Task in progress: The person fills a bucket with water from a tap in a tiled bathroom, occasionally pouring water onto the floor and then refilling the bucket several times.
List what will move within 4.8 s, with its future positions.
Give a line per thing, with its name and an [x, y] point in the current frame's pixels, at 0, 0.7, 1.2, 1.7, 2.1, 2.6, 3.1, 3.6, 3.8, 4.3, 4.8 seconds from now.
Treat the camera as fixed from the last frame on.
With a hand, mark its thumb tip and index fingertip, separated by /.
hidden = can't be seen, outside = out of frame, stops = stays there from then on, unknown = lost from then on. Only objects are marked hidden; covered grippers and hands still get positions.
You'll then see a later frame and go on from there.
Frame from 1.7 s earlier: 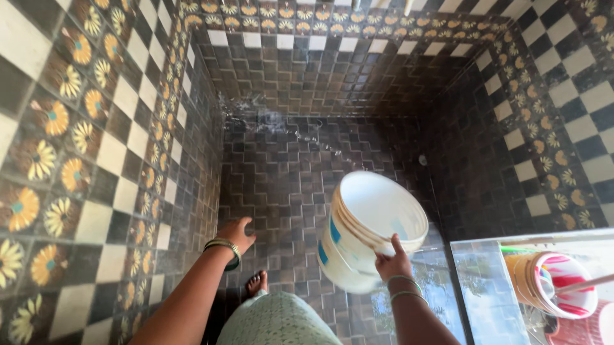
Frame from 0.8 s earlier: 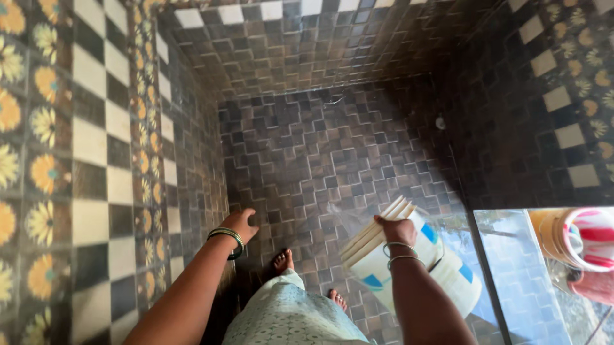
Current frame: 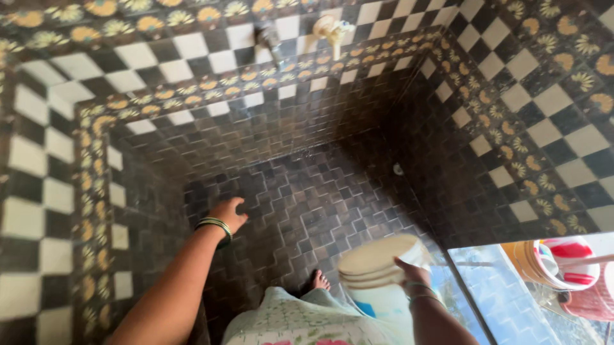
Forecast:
white plastic bucket with blue label: [384, 278] [343, 164] [336, 126] [341, 131] [338, 126] [345, 126] [343, 125] [343, 124] [345, 123] [342, 121] [339, 126]
cream plastic tap handle: [342, 32] [342, 32] [333, 54] [335, 49] [317, 43] [320, 36] [320, 35] [320, 34] [320, 33] [323, 34] [325, 37]
left hand: [247, 218]/[240, 201] [321, 102]/[320, 86] [333, 57]/[342, 53] [343, 50]/[343, 37] [330, 50]/[328, 42] [341, 35]/[329, 36] [339, 40]/[330, 35] [339, 36]/[330, 33] [338, 34]/[329, 32] [342, 31]/[333, 29] [333, 40]/[334, 35]
right hand: [393, 253]/[402, 264] [369, 172]/[371, 180] [359, 142]/[360, 152] [360, 140]/[360, 150] [358, 130]/[358, 140] [364, 131]/[367, 142] [363, 131]/[364, 141] [362, 129]/[362, 140] [362, 128]/[363, 139] [358, 128]/[358, 139] [351, 130]/[352, 143]

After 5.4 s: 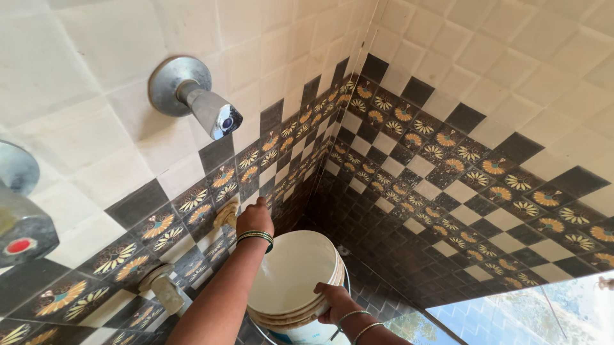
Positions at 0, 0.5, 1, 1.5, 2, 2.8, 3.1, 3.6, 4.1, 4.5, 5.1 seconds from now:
white plastic bucket with blue label: [297, 284] [297, 287] [297, 289] [297, 290] [292, 298] [325, 338] outside outside [352, 312] [379, 313] outside
left hand: [259, 210]/[260, 205] [260, 211]/[260, 206] [261, 209]/[261, 206] [274, 213]/[273, 214] [280, 223]/[266, 204] [274, 238]/[270, 217] [284, 315]/[281, 287] outside outside outside outside
right hand: [316, 288]/[321, 295] [316, 291]/[321, 297] [315, 292]/[320, 298] [316, 295]/[322, 302] [312, 305]/[316, 309] outside outside outside [364, 294]/[370, 301] [403, 332]/[397, 328] outside

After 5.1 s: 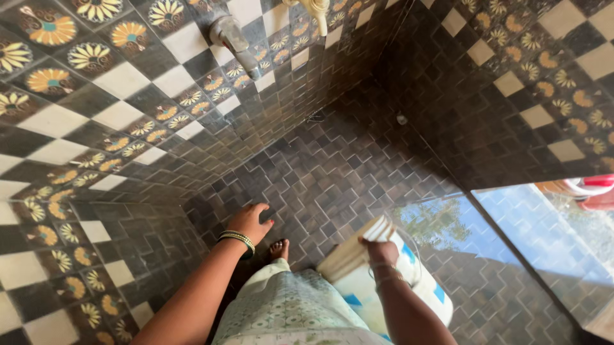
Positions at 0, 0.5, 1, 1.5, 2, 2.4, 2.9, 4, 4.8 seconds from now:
white plastic bucket with blue label: [386, 281] [358, 232] [392, 306] [403, 316] [414, 268] [429, 238] [414, 263] [413, 295] [284, 339]
left hand: [270, 221]/[264, 207] [248, 218]/[244, 202] [256, 220]/[253, 204] [270, 215]/[266, 200] [295, 207]/[289, 192] [281, 228]/[270, 216] [240, 301]/[228, 288] outside outside
right hand: [360, 239]/[373, 252] [375, 246]/[370, 253] [407, 302]/[414, 318] [421, 323]/[426, 338] [416, 220]/[431, 238] [437, 208]/[444, 219] [426, 256]/[433, 259] [420, 287]/[423, 283] [307, 339]/[315, 314]

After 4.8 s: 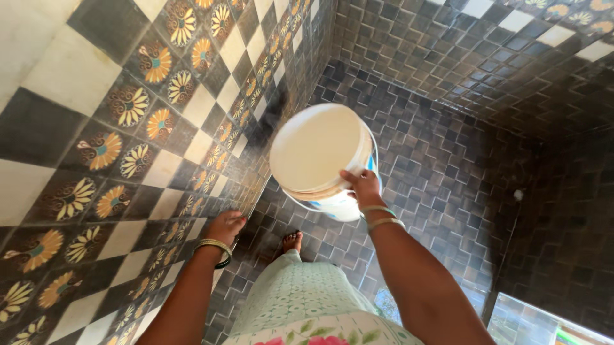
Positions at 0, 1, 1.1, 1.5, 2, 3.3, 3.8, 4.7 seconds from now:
white plastic bucket with blue label: [324, 161] [406, 262] [391, 220] [320, 117] [390, 216] [396, 215] [389, 140] [413, 239]
left hand: [243, 220]/[240, 215] [253, 191]/[249, 185] [253, 184]/[249, 177] [263, 173]/[260, 168] [274, 151]/[272, 146] [279, 147]/[275, 143] [265, 167]/[264, 161] [286, 150]/[283, 145]
right hand: [340, 173]/[353, 175] [377, 213]/[407, 206] [360, 180]/[382, 180] [337, 131]/[343, 141] [386, 188]/[395, 202] [385, 187]/[395, 200] [385, 104]/[401, 120] [427, 203]/[432, 224]

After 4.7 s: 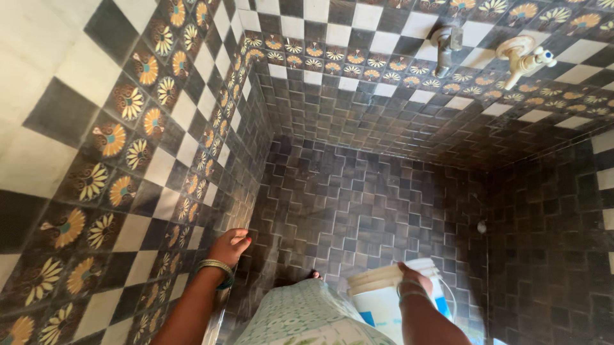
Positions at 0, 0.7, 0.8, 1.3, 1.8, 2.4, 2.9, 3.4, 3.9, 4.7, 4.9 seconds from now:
white plastic bucket with blue label: [398, 301] [432, 215] [434, 233] [426, 322] [483, 208] [434, 243] [441, 151] [452, 141] [451, 143] [443, 148] [447, 153]
cream plastic tap handle: [545, 57] [545, 57] [545, 57] [545, 57] [545, 57] [545, 57] outside [584, 12] outside [538, 8] [539, 3]
left hand: [249, 239]/[245, 231] [254, 241]/[250, 234] [265, 232]/[262, 226] [307, 197]/[305, 191] [333, 156]/[331, 152] [424, 111]/[424, 104] [501, 74]/[505, 63] [483, 88]/[503, 85] [487, 81]/[502, 79] [480, 85]/[479, 75] [485, 80]/[482, 72]
right hand: [404, 260]/[414, 279] [445, 215]/[441, 218] [451, 251]/[442, 250] [447, 294]/[452, 312] [482, 159]/[496, 186] [445, 253]/[471, 238] [475, 155]/[470, 164] [486, 144]/[479, 154] [484, 155]/[479, 169] [472, 158]/[468, 171] [475, 164]/[466, 173]

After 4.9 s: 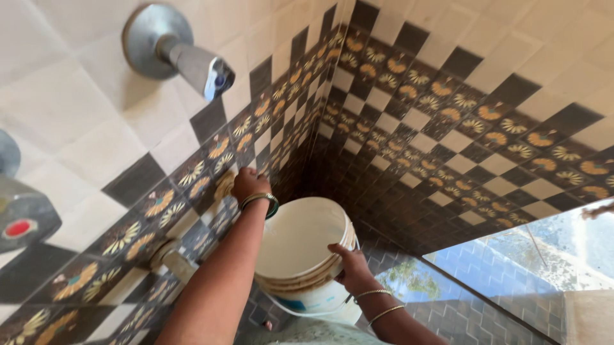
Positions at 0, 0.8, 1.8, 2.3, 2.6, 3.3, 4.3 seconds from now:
white plastic bucket with blue label: [305, 254] [303, 259] [302, 267] [300, 269] [302, 272] stops
right hand: [331, 246]/[331, 248] [327, 251]/[336, 253] [325, 262]/[327, 264] [324, 267]/[327, 270] [326, 269]/[328, 272] [325, 271]/[328, 274] [324, 274]/[327, 277]

